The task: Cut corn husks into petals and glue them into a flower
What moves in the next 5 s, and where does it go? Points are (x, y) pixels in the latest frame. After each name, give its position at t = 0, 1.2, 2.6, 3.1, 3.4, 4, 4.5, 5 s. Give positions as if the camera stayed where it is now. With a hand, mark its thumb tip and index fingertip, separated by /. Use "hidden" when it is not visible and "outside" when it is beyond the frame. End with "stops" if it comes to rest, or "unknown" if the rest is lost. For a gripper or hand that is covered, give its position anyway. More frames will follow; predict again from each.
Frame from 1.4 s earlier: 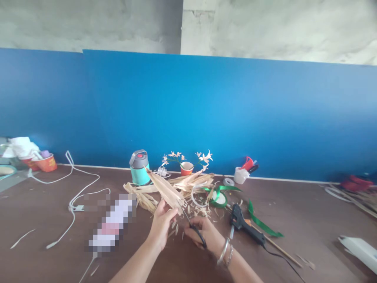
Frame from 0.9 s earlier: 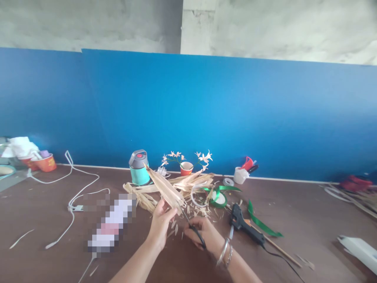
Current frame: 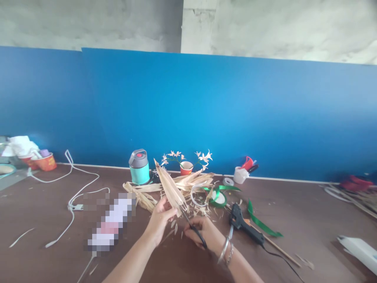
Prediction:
large tapered corn husk: (170, 189) (177, 190) (188, 194) (189, 195) (188, 195) (166, 184) (165, 182) (172, 182)
black-handled scissors: (192, 226) (195, 229) (199, 222) (200, 221) (201, 219) (195, 230) stops
left hand: (179, 210)/(178, 198) (179, 212)/(179, 201) (192, 219)/(190, 212) (192, 222)/(191, 222) (191, 221)/(189, 223) (175, 202)/(174, 206) (172, 200)/(172, 204) (176, 203)/(177, 207)
right hand: (184, 233)/(186, 234) (186, 236)/(187, 236) (190, 220)/(192, 209) (192, 223)/(193, 214) (192, 221)/(194, 213) (189, 240)/(187, 238) (190, 239)/(189, 238) (188, 236)/(188, 236)

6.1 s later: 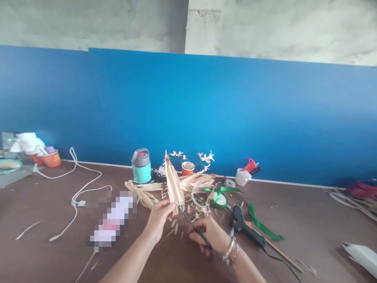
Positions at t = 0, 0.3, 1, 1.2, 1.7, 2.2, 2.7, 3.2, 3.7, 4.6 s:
large tapered corn husk: (173, 183) (175, 183) (171, 183) (171, 188) (179, 195) (160, 187) (157, 188) (169, 193) stops
black-handled scissors: (195, 228) (195, 228) (197, 230) (201, 215) (200, 217) (201, 224) (198, 230) (196, 229) stops
left hand: (177, 204)/(177, 209) (177, 205)/(178, 210) (175, 203)/(176, 204) (179, 206)/(181, 204) (191, 218)/(193, 211) (176, 202)/(176, 206) (174, 200)/(174, 202) (180, 207)/(180, 205) (181, 214)/(183, 206) (181, 218)/(183, 207)
right hand: (189, 237)/(189, 237) (190, 237)/(189, 238) (192, 238)/(191, 238) (190, 223)/(192, 216) (188, 222)/(193, 213) (191, 228)/(191, 221) (194, 241)/(189, 235) (191, 238)/(188, 233) stops

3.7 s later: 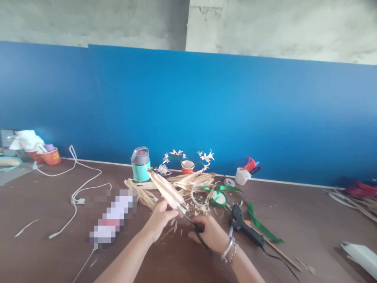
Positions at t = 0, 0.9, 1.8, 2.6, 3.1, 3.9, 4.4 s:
left hand: (180, 212)/(182, 205) (180, 216)/(183, 205) (179, 215)/(182, 204) (181, 215)/(182, 204) (183, 214)/(183, 204) (184, 213)/(184, 200) (185, 214)/(184, 196)

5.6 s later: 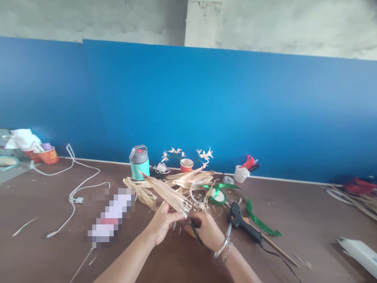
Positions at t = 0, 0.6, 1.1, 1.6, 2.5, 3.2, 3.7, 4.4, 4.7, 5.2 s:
large tapered corn husk: (167, 194) (169, 194) (169, 194) (170, 195) (174, 193) (152, 184) (162, 188) (166, 189) stops
black-handled scissors: (193, 222) (193, 222) (200, 210) (199, 211) (198, 214) (188, 227) (188, 227) (192, 225) stops
left hand: (186, 216)/(185, 206) (185, 214)/(184, 205) (188, 213)/(189, 203) (184, 207)/(191, 209) (182, 206)/(184, 207) (163, 192)/(160, 198) (173, 198)/(171, 203) (175, 200)/(172, 205) (174, 199)/(171, 205) (176, 200)/(175, 205)
right hand: (188, 229)/(185, 227) (187, 229)/(186, 226) (189, 215)/(192, 205) (188, 216)/(192, 207) (186, 220)/(189, 214) (182, 237)/(181, 235) (181, 235)/(180, 232) (183, 235)/(183, 229) stops

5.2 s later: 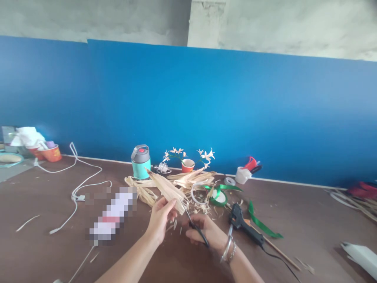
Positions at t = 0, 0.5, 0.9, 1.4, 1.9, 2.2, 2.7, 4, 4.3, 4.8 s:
large tapered corn husk: (168, 190) (170, 191) (170, 195) (168, 195) (166, 195) (166, 195) (165, 195) (162, 183) (159, 181) (156, 184)
black-handled scissors: (193, 225) (193, 225) (191, 223) (191, 225) (192, 225) (192, 225) (192, 225) (203, 210) (197, 214) (203, 211)
left hand: (177, 200)/(176, 205) (179, 202)/(178, 207) (184, 206)/(183, 208) (183, 205)/(182, 209) (182, 205)/(181, 209) (183, 205)/(181, 209) (182, 205)/(181, 209) (171, 196)/(169, 200) (163, 193)/(159, 187) (170, 197)/(171, 195)
right hand: (184, 235)/(184, 228) (184, 234)/(183, 229) (182, 232)/(182, 225) (179, 228)/(179, 223) (181, 229)/(180, 226) (182, 229)/(180, 224) (185, 228)/(181, 226) (192, 212)/(195, 205) (192, 219)/(188, 212) (200, 213)/(203, 209)

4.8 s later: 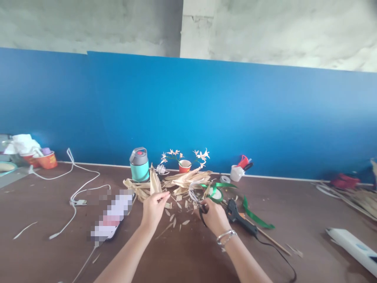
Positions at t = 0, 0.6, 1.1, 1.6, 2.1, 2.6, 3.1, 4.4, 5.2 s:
black-handled scissors: (201, 208) (203, 212) (201, 214) (199, 213) (198, 213) (195, 234) stops
small corn husk petal: (186, 222) (186, 222) (186, 222) (186, 220) (182, 208) (185, 206) (186, 209) (185, 211) (185, 214)
left hand: (169, 196)/(170, 194) (165, 193)/(163, 202) (185, 224)/(186, 221) (181, 219)/(183, 223) (175, 211)/(179, 212) (182, 206)/(182, 212) (185, 215)/(188, 214) (177, 208)/(178, 212) (178, 208)/(179, 214)
right hand: (198, 210)/(200, 207) (199, 218)/(203, 207) (199, 223)/(201, 212) (205, 222)/(200, 213) (203, 221)/(198, 212) (196, 220)/(189, 211) (192, 212)/(190, 217) (196, 210)/(195, 215) (193, 212)/(191, 217)

